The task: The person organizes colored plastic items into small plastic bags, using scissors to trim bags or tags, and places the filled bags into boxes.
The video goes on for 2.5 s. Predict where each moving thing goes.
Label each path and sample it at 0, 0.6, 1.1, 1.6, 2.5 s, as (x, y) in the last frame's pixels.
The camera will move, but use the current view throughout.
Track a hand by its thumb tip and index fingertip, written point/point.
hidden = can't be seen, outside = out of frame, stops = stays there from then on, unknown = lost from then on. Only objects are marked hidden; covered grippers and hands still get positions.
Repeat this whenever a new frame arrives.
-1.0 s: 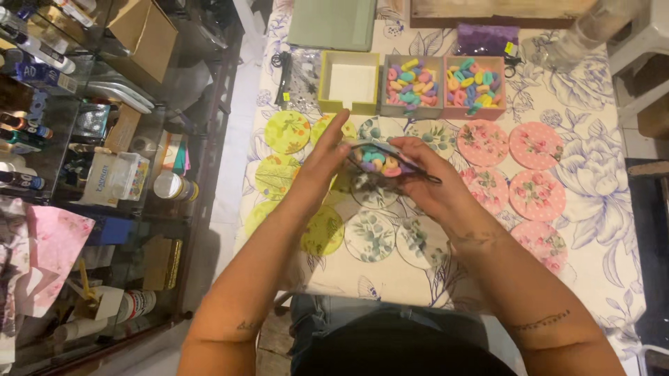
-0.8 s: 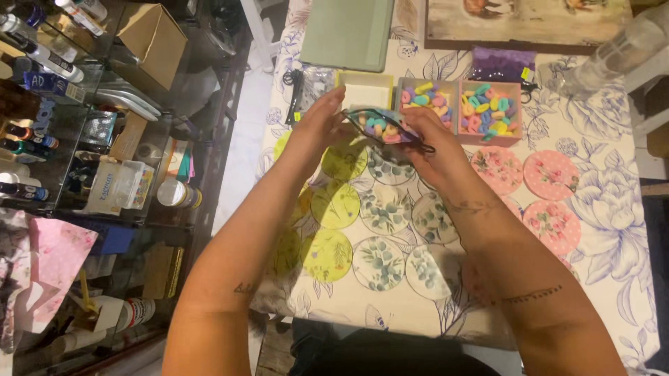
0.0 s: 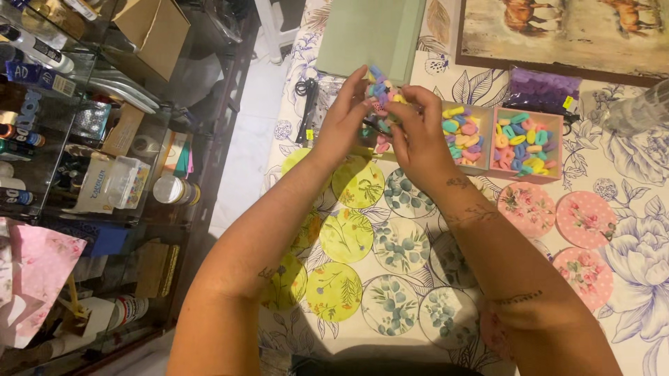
clear plastic pouch with black zipper: (380, 102) (382, 104) (382, 108) (386, 97) (470, 146)
bunch of pastel plastic pieces: (382, 98) (380, 123) (380, 130) (387, 126) (387, 126)
left hand: (369, 103)/(367, 67) (360, 104)/(360, 69) (365, 109)/(355, 71) (354, 110)/(341, 71) (395, 163)/(397, 160)
right hand: (397, 125)/(387, 106) (402, 130)/(396, 99) (408, 134)/(394, 77) (421, 108)/(416, 76) (504, 148)/(507, 129)

